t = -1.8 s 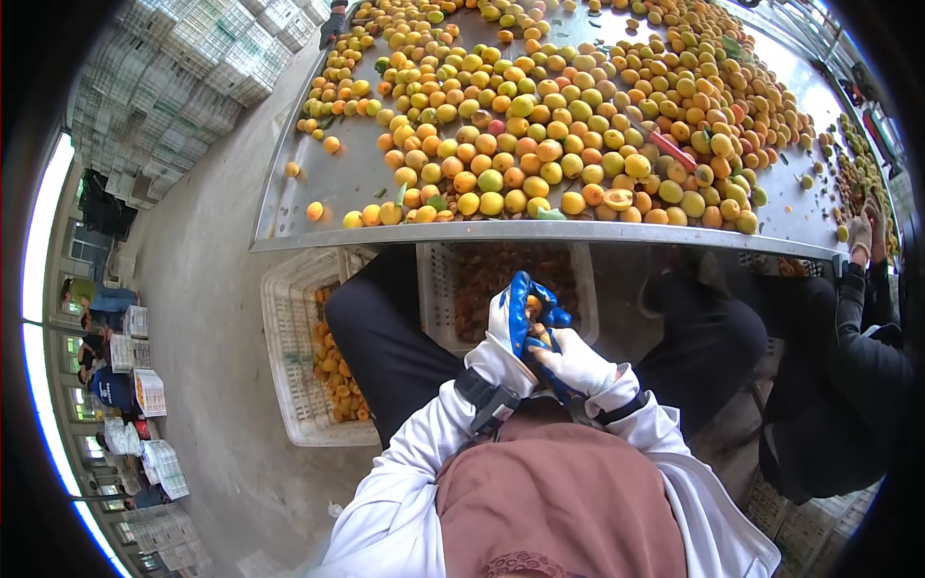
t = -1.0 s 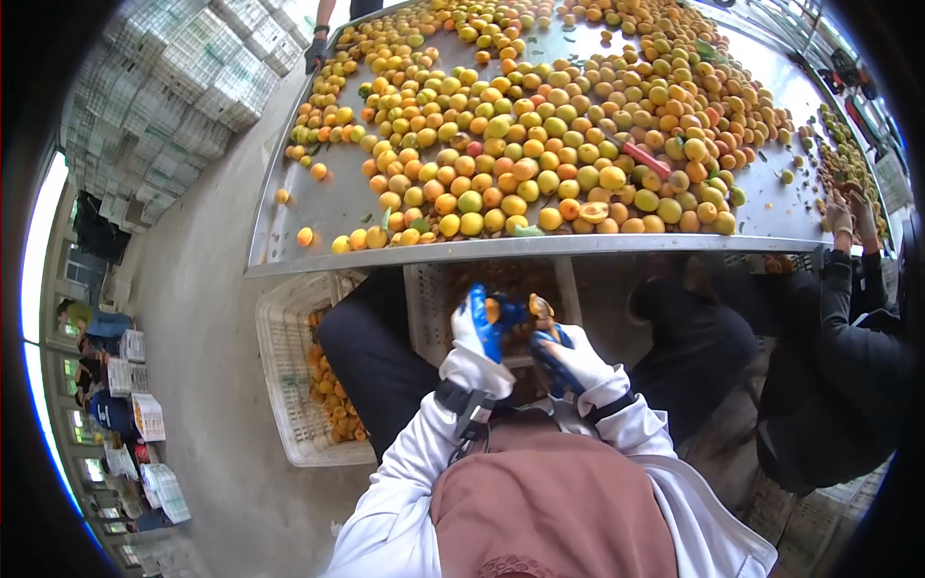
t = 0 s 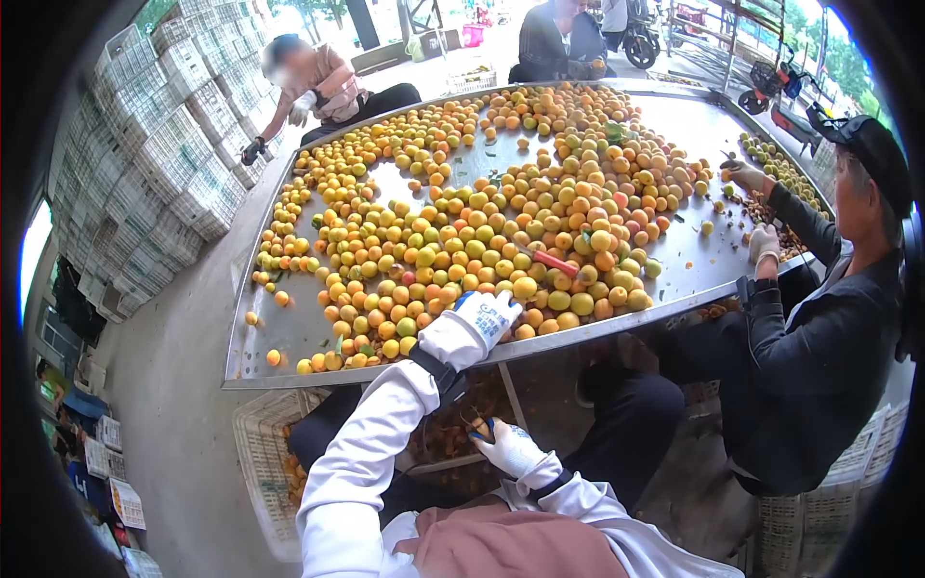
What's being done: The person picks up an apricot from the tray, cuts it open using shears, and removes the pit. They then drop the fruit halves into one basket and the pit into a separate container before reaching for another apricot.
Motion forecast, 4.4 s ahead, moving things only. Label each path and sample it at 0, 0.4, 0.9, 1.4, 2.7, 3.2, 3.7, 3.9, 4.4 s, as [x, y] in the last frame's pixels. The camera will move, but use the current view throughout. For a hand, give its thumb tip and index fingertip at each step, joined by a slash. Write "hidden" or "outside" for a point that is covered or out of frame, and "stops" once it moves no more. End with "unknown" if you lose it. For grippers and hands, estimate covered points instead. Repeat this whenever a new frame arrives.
wooden-handled pitting knife: [481, 428] [479, 427] [489, 414] [474, 416] [466, 436] [473, 430] [472, 428] [461, 436] [470, 433]
orange apricot: hidden hidden [443, 407] [453, 416] hidden [454, 442] hidden hidden hidden
cut apricot half: [490, 343] [474, 361] [452, 385] [460, 398] [463, 414] [445, 405] [258, 466] hidden hidden
left hand: [503, 322]/[514, 309] [493, 337]/[498, 314] [442, 376]/[448, 369] [445, 391]/[461, 387] [445, 392]/[469, 410] [435, 393]/[445, 400] [266, 458]/[247, 454] [307, 418]/[284, 399] [440, 330]/[443, 326]
right hand: [474, 436]/[489, 429] [472, 440]/[486, 433] [481, 428]/[475, 420] [467, 432]/[467, 428] [464, 446]/[462, 458] [474, 440]/[471, 451] [465, 441]/[473, 441] [456, 450]/[468, 442] [466, 447]/[479, 439]

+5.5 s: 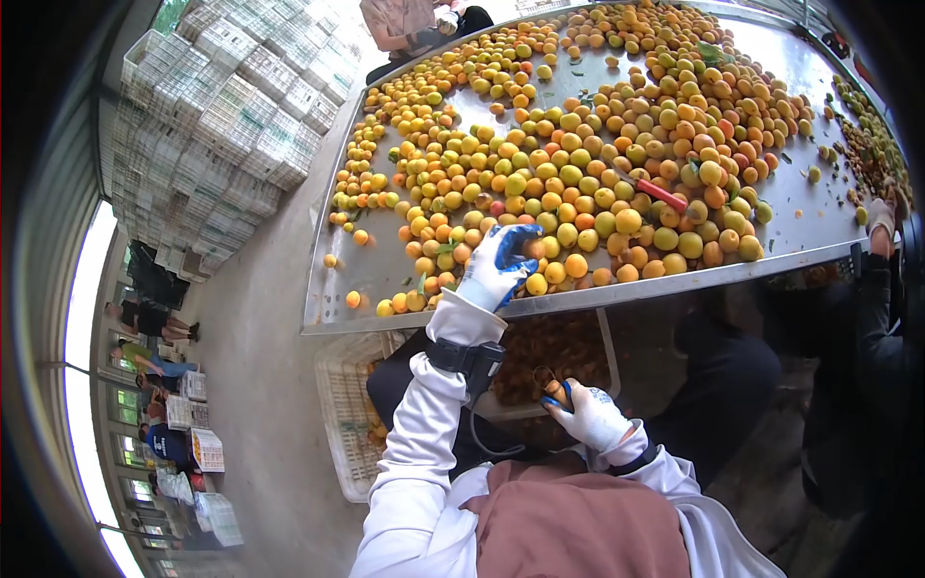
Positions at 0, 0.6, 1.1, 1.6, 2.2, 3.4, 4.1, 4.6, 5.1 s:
wooden-handled pitting knife: [554, 389] [554, 392] [555, 388] [565, 373] [567, 375] [571, 374] [573, 375] [562, 380] [556, 377]
yellow-orange apricot piece: hidden hidden hidden [526, 331] [354, 426] hidden hidden hidden hidden
cut apricot half: hidden hidden hidden [602, 275] [602, 275] hidden [442, 348] hidden hidden
left hand: [533, 268]/[536, 232] [587, 262]/[593, 237] [617, 218]/[616, 191] [503, 314]/[537, 308] [336, 405]/[321, 395] [627, 272]/[649, 264] [442, 364]/[434, 340] [359, 415]/[341, 399] [356, 382]/[340, 365]
right hand: [551, 405]/[564, 394] [546, 408]/[565, 398] [554, 405]/[567, 391] [553, 392]/[555, 380] [558, 389]/[564, 377] [566, 387]/[576, 376] [563, 389]/[570, 375] [548, 396]/[559, 386] [540, 398]/[552, 393]

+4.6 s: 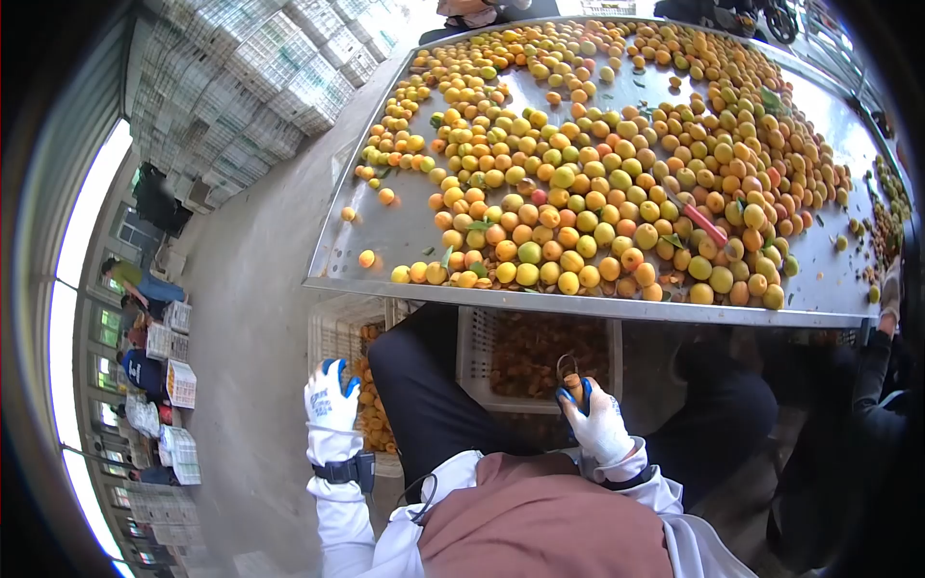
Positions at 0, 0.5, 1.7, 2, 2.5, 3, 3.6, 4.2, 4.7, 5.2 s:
wooden-handled pitting knife: [572, 384] [568, 381] [605, 275] [607, 279] [611, 285] stops
left hand: [355, 382]/[339, 363] [364, 350]/[351, 329] [530, 180]/[531, 179] [526, 186]/[532, 174] [550, 298]/[573, 247] [465, 314]/[464, 270] [400, 239]/[394, 211] [399, 233]/[396, 205] [409, 247]/[403, 218] [400, 249]/[392, 227]
right hand: [561, 398]/[572, 390] [554, 400]/[566, 396] [598, 284]/[608, 253] [587, 268]/[597, 238] [598, 275]/[570, 268] [566, 192]/[567, 191] [515, 90]/[526, 73] [505, 92]/[504, 78] [476, 110]/[482, 107] [487, 165]/[481, 155]

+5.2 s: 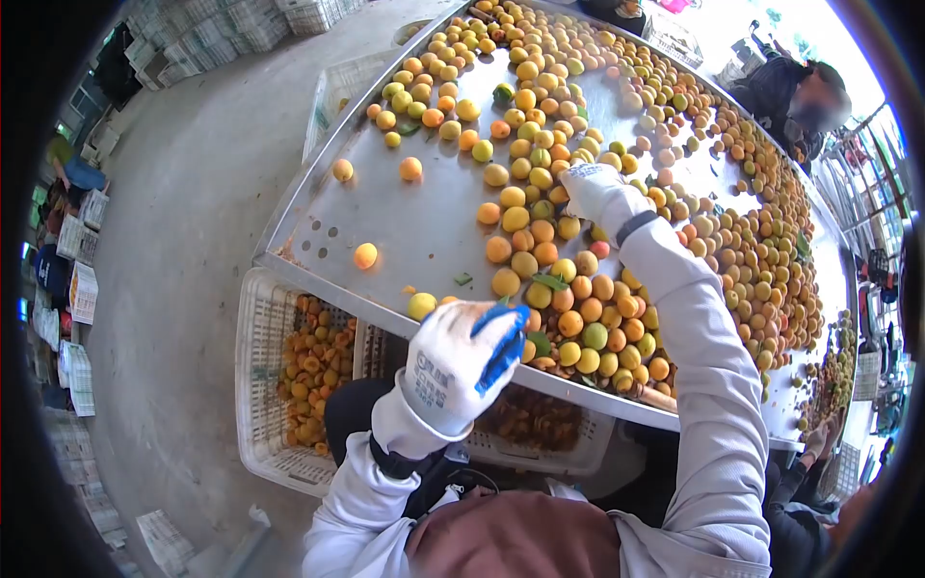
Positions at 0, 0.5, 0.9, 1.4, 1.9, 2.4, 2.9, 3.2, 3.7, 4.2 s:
orange apricot: hidden [455, 319] [510, 364] hidden hidden hidden hidden hidden hidden [573, 403]
yellow-orange apricot: hidden [633, 204] [743, 492] [597, 571] hidden hidden hidden hidden hidden hidden
left hand: [509, 341]/[519, 311] [463, 314]/[474, 285] [525, 358]/[539, 337] [521, 344]/[535, 325] [533, 363]/[540, 342] [527, 380]/[530, 366] [516, 396]/[526, 371] [518, 396]/[530, 370] [522, 397]/[534, 369] [586, 399]/[604, 377]
right hand: [575, 201]/[568, 182] [634, 231]/[640, 196] [732, 502]/[754, 487] [588, 576]/[600, 570] outside [698, 556]/[711, 549] [764, 360]/[779, 353] [770, 342]/[782, 338] [766, 311]/[781, 304] [754, 323]/[768, 314]

